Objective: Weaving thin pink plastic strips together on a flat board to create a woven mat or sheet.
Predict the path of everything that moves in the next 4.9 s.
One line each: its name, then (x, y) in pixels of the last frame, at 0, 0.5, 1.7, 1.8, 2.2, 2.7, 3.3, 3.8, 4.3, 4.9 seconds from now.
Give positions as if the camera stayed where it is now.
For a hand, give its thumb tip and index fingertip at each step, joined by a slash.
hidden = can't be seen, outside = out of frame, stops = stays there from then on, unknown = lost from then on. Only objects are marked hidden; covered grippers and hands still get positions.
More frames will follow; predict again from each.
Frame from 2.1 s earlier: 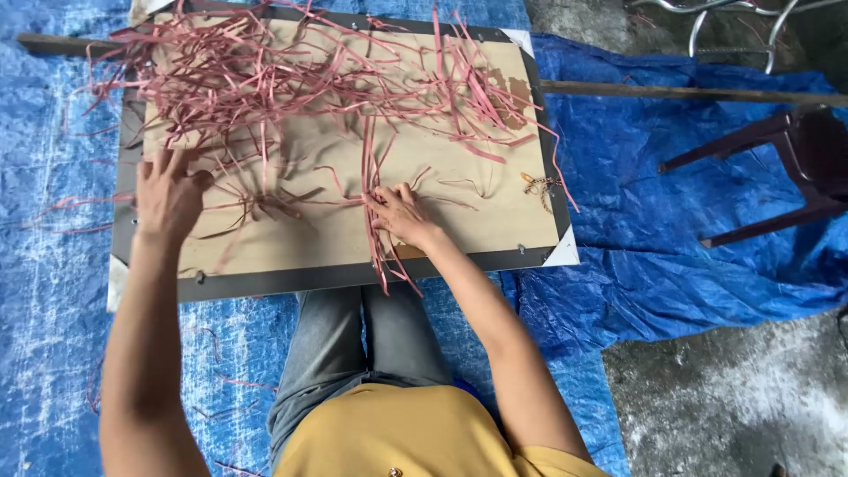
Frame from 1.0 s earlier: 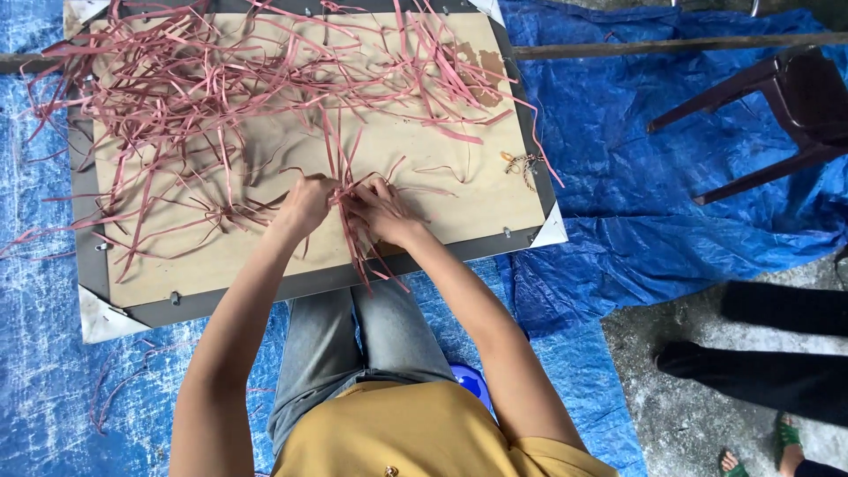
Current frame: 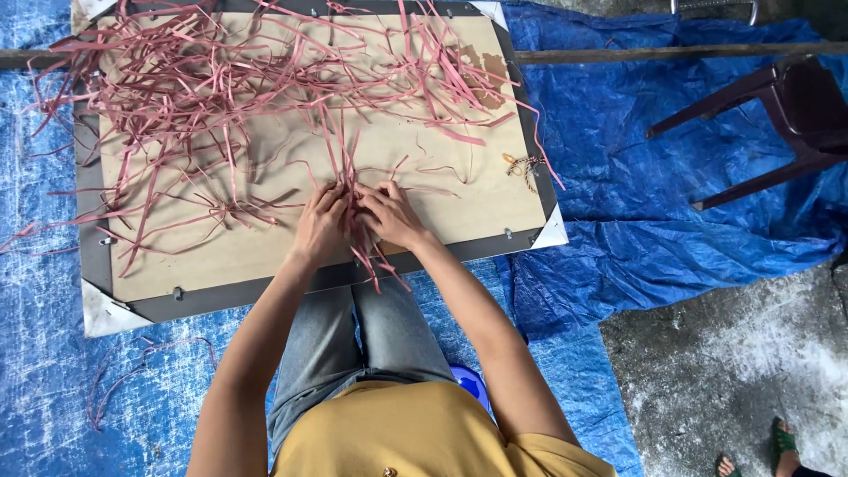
right hand: (361, 212)/(362, 206) (364, 211)/(355, 196) (360, 183)/(346, 183) (364, 176)/(352, 179) (376, 166)/(366, 173) (363, 165)/(354, 163) (354, 155)/(350, 152) (364, 158)/(361, 154) (344, 171)/(339, 165) (349, 175)/(345, 172)

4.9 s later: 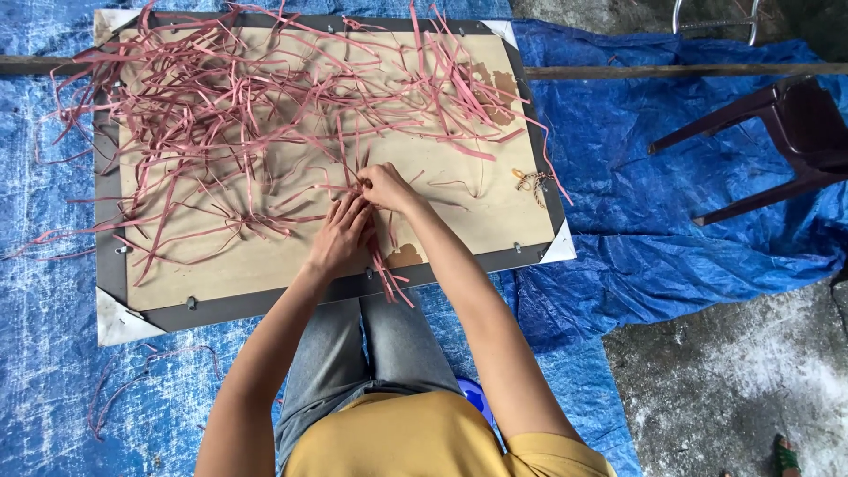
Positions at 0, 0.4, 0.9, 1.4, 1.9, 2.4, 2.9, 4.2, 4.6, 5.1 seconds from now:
right hand: (366, 189)/(361, 186) (351, 196)/(355, 195) (361, 178)/(364, 176) (365, 177)/(361, 169) (357, 181)/(353, 180) (364, 170)/(363, 165) (362, 174)/(357, 179) (360, 179)/(358, 173) (367, 186)/(356, 191) (398, 133)/(388, 127)

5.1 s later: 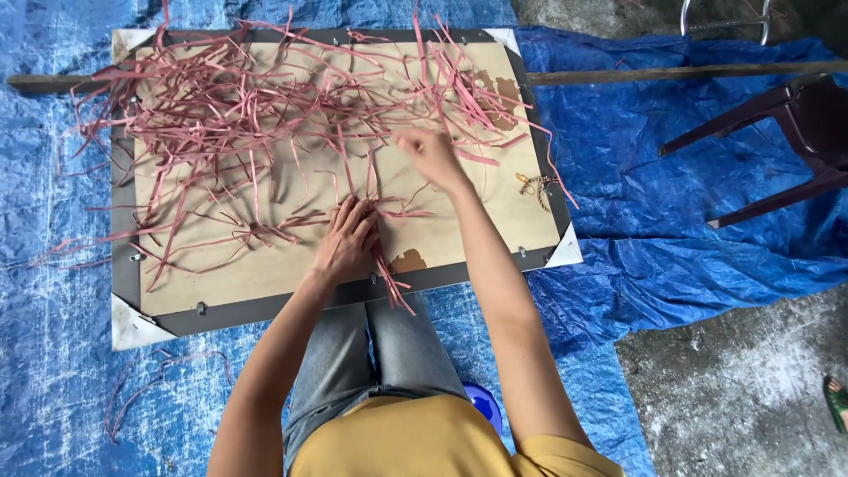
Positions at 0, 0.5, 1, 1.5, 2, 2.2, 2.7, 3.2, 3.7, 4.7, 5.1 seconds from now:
left hand: (380, 234)/(377, 213) (381, 235)/(375, 218) (379, 237)/(373, 218) (379, 235)/(372, 216) (376, 239)/(373, 219) (377, 239)/(372, 219) (380, 239)/(361, 210) (375, 244)/(357, 205) (349, 236)/(362, 213) (365, 236)/(364, 223) (372, 238)/(363, 226)
right hand: (398, 141)/(388, 135) (384, 214)/(376, 209) (374, 209)/(373, 218) (375, 220)/(370, 212) (378, 219)/(371, 213) (378, 220)/(368, 208) (378, 230)/(367, 209) (378, 233)/(363, 209) (370, 230)/(369, 220) (376, 227)/(375, 214) (378, 224)/(374, 208)

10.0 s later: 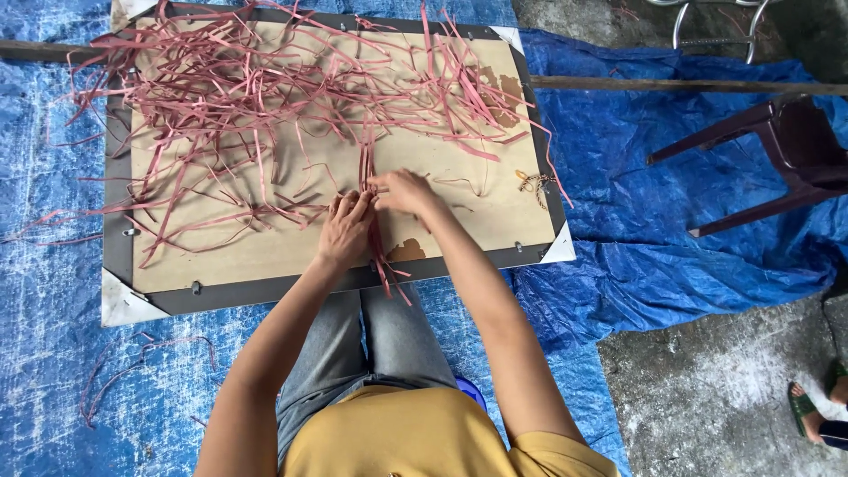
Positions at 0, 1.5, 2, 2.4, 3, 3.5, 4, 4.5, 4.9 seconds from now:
long pink plastic strip: hidden (227, 148) (255, 186) (238, 169) (277, 150) (250, 131) (302, 106) (362, 148) (364, 168)
left hand: (362, 225)/(376, 200) (369, 229)/(372, 210) (374, 226)/(375, 217) (374, 228)/(384, 203) (369, 231)/(368, 223) (369, 235)/(375, 213) (366, 234)/(380, 196) (365, 227)/(375, 209) (369, 222)/(380, 201)
right hand: (378, 213)/(371, 189) (234, 142)/(233, 137) (290, 225)/(270, 221) (257, 200)/(243, 195) (301, 174)/(299, 174) (274, 138)/(273, 145) (356, 108)/(345, 114) (375, 177)/(373, 178) (384, 192)/(385, 192)

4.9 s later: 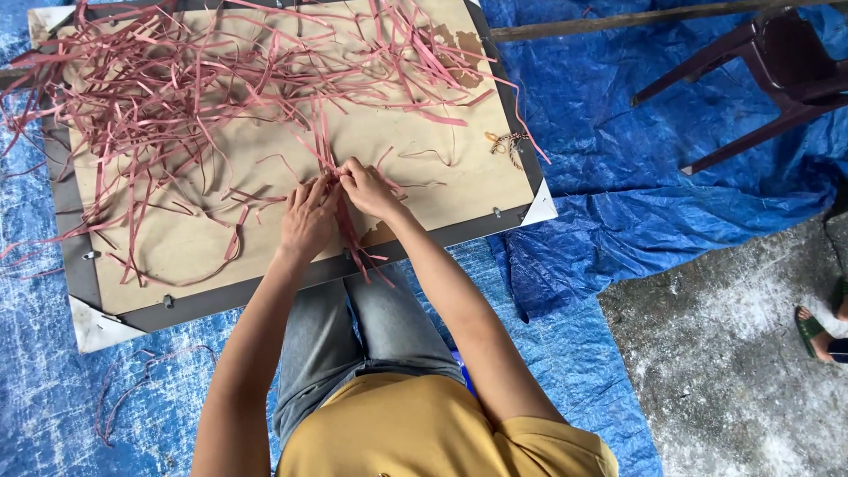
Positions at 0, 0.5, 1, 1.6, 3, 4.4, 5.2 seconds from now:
long pink plastic strip: (315, 155) (314, 162) (314, 168) (327, 178) (329, 179) (336, 174) (345, 143)
right hand: (342, 177)/(343, 177) (341, 181)/(342, 178) (354, 179)/(344, 180) (344, 186)/(334, 179) (340, 178)/(329, 178) (345, 179)/(336, 176) (346, 139)/(345, 109)

